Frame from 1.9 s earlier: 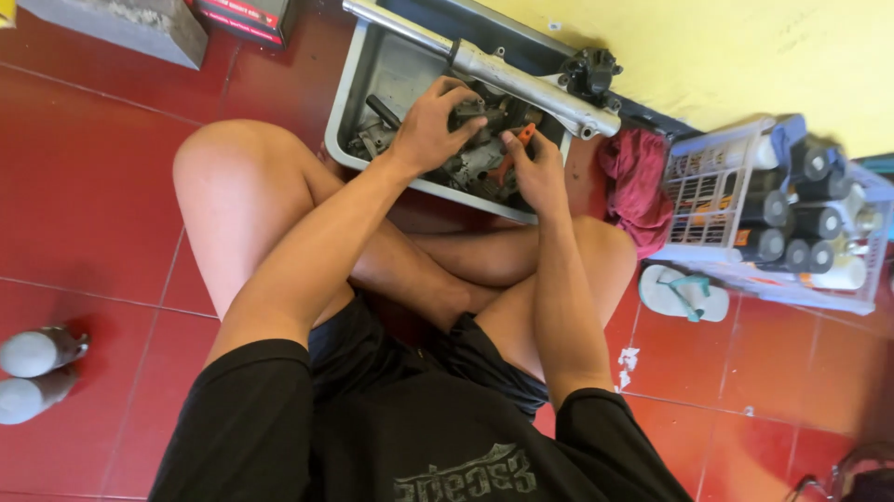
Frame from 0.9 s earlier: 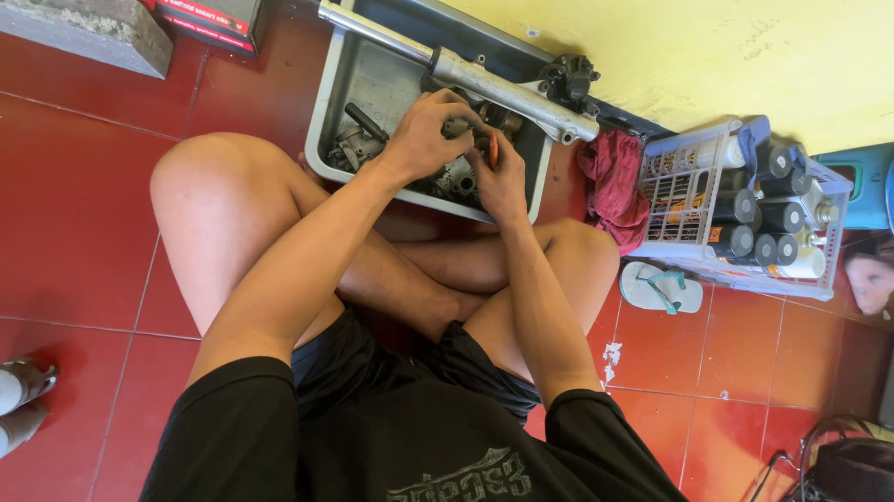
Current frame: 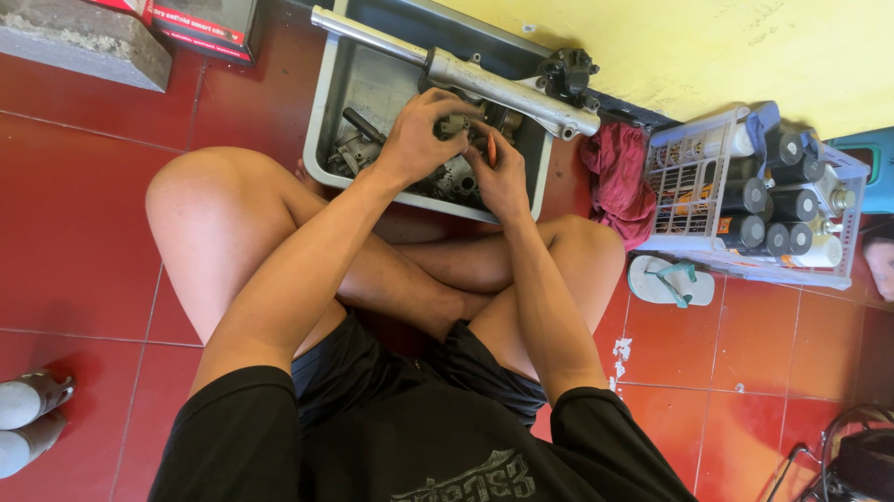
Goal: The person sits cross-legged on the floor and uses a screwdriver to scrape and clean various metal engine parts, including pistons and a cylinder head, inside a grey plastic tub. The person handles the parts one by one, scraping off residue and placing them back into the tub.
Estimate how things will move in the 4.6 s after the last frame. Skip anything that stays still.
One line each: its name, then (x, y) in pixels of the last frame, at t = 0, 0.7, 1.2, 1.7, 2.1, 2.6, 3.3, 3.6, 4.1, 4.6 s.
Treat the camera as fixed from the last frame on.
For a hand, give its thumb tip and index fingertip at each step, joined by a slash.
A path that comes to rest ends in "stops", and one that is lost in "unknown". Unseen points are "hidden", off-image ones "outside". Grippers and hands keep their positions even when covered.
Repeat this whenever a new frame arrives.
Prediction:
orange-handled brush: (490, 146) (532, 148) (503, 113) (536, 114) (516, 138) (519, 129) (529, 119) (494, 142) (550, 118) (473, 171)
grimy metal carburetor body: (453, 127) (454, 136) (472, 150) (464, 117) (447, 111) (442, 123) (457, 150) (421, 103) (432, 123) (420, 124)
left hand: (462, 139)/(476, 114) (478, 152)/(473, 141) (479, 180)/(476, 132) (461, 84)/(456, 90) (433, 60)/(461, 92) (423, 72)/(452, 115) (459, 113)/(472, 135) (386, 44)/(416, 84) (386, 61)/(444, 99) (384, 59)/(413, 89)
right hand: (468, 153)/(472, 126) (543, 119)/(522, 107) (488, 128)/(497, 120) (507, 121)/(506, 113) (451, 130)/(466, 124) (457, 120)/(470, 123) (471, 110)/(481, 112) (432, 148)/(449, 137) (501, 100)/(515, 89) (439, 154)/(441, 142)

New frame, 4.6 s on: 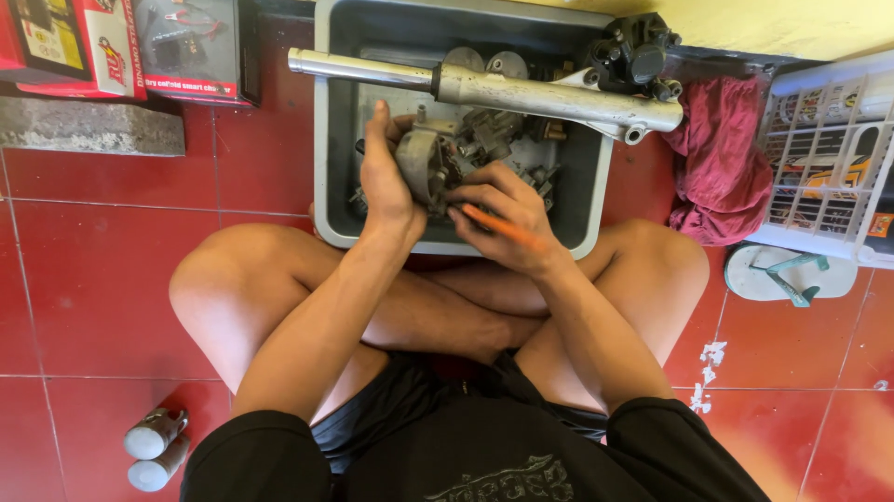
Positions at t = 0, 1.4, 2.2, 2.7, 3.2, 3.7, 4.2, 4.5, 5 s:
orange-handled brush: (492, 224) (514, 192) (537, 174) (543, 172) (531, 183) (564, 178) (522, 190) (516, 189) (513, 191)
grimy metal carburetor body: (429, 165) (460, 149) (442, 162) (446, 151) (456, 157) (453, 157) (463, 146) stops
left hand: (374, 103)/(418, 120) (429, 119)/(448, 131) (401, 105)/(442, 117) (415, 101)/(450, 97) (437, 112)/(454, 122) (429, 111)/(471, 116) (457, 126)/(447, 96) (452, 131)/(458, 106) (443, 126)/(453, 108)
right hand: (451, 207)/(451, 195) (477, 171)/(482, 153) (484, 173)/(492, 156) (480, 179)/(495, 155) (470, 187)/(481, 170) (520, 160)/(505, 160) (462, 184)/(494, 131) (458, 199)/(486, 138) (454, 200)/(482, 139)

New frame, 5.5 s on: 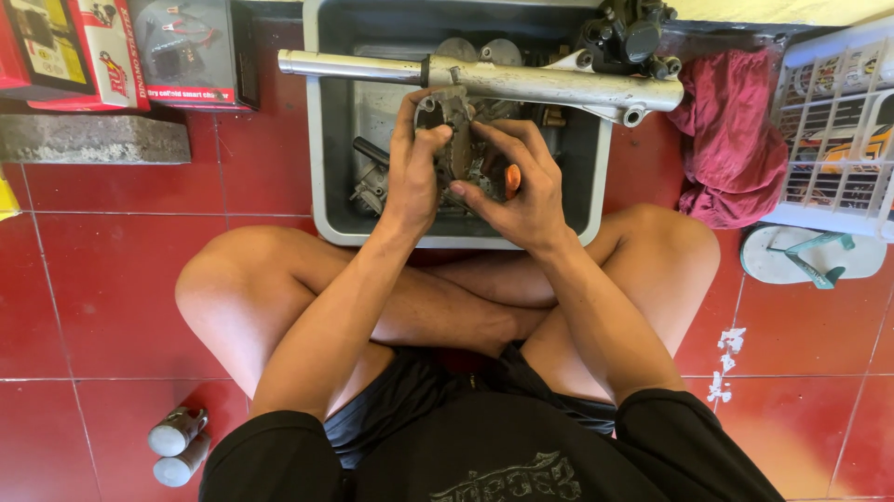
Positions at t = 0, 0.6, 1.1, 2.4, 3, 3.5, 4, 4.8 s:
orange-handled brush: (513, 177) (510, 181) (583, 150) (530, 187) (524, 188) (541, 183) (541, 198) (556, 180)
grimy metal carburetor body: (453, 135) (453, 136) (454, 142) (453, 131) (440, 129) (438, 136) (437, 136) (458, 157)
left hand: (440, 136)/(445, 94) (441, 124)/(446, 94) (453, 119)/(452, 104) (465, 126)/(441, 94) (445, 119)/(427, 94) (411, 99)/(455, 90) (404, 103)/(445, 95) (440, 126)/(468, 114)
right hand: (451, 189)/(478, 125) (451, 192)/(476, 129) (542, 137)/(528, 134) (474, 179)/(476, 159) (465, 178)/(467, 161) (503, 160)/(487, 140) (501, 161)/(485, 151) (477, 162)/(499, 144)

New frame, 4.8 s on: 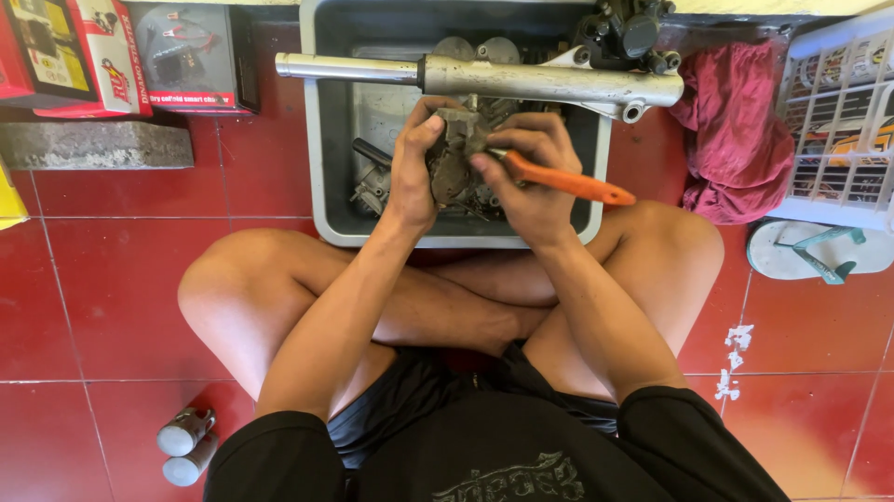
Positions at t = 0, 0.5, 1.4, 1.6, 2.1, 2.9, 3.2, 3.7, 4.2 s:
orange-handled brush: (552, 176) (575, 123) (575, 121) (527, 162) (560, 128) (598, 62) (599, 58) (622, 56) (663, 74)
grimy metal carburetor body: (453, 156) (472, 171) (470, 151) (451, 151) (460, 148) (484, 173) stops
metal piston: (453, 47) (453, 47) (453, 47) (453, 47) (453, 47) (459, 49) (455, 75) (447, 123) (467, 112)
left hand: (433, 125)/(462, 113) (472, 144)/(493, 136) (462, 118)/(473, 126) (428, 110)/(448, 116) (439, 109)/(439, 100) (475, 101)/(445, 35) (468, 110)/(442, 87) (470, 145)/(445, 103) (512, 114)/(455, 70)
right hand: (472, 161)/(493, 142) (508, 140)/(509, 143) (554, 113)/(545, 110) (463, 173)/(484, 174) (492, 149)/(519, 158) (551, 110)/(553, 98) (547, 113)/(548, 105) (563, 103)/(574, 97) (593, 65)/(618, 50)

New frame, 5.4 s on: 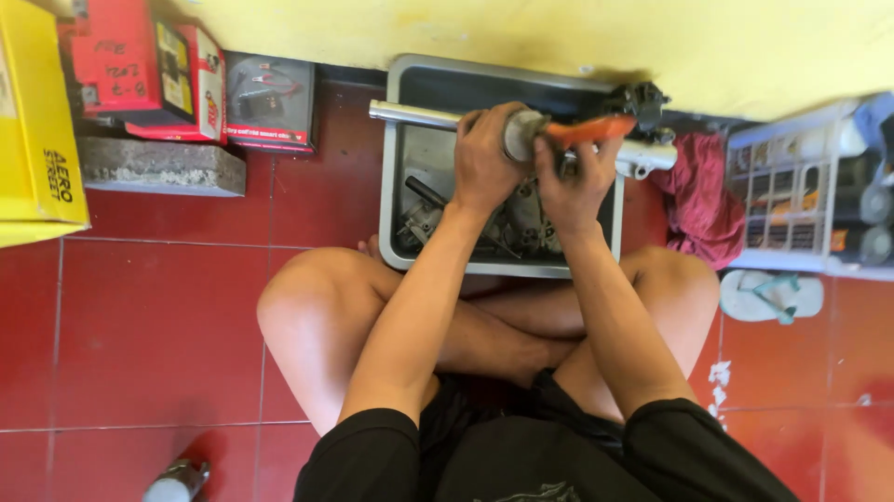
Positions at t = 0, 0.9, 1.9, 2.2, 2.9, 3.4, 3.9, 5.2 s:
orange-handled brush: (576, 131) (613, 77) (676, 115) (650, 116) (619, 127) (639, 142) (569, 200) (569, 191)
metal piston: (524, 135) (527, 132) (508, 111) (516, 129) (533, 148) (540, 137) (524, 137) (515, 133)
left hand: (540, 140)/(525, 110) (545, 148)/(531, 113) (549, 121)/(519, 87) (470, 92)/(516, 101) (500, 116)/(534, 126) (551, 123)/(525, 110) (500, 112)/(519, 110) (480, 100)/(520, 98)
right hand: (539, 139)/(552, 133) (550, 117)/(570, 116) (615, 106)/(633, 94) (588, 119)/(595, 116) (565, 125)/(568, 130) (575, 137)/(578, 130) (524, 182)/(529, 175) (527, 173)/(531, 161)

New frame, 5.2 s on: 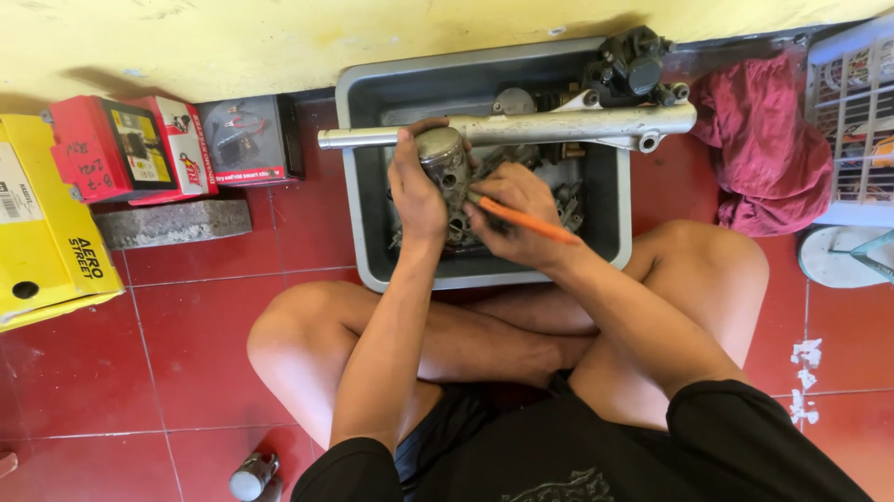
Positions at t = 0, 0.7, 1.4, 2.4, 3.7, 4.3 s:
orange-handled brush: (517, 218) (521, 219) (551, 178) (574, 131) (486, 203) (490, 178)
metal piston: (444, 163) (471, 160) (479, 166) (448, 139) (447, 161) (380, 137)
left hand: (396, 136)/(448, 119) (441, 134)/(489, 122) (445, 142)/(489, 131) (463, 152)/(430, 94) (439, 149)/(449, 111) (338, 125)/(361, 94)
right hand: (467, 204)/(470, 189) (476, 196)/(484, 182) (488, 172)/(494, 160) (522, 169)/(524, 141) (467, 209)/(483, 213) (484, 201)/(505, 203)

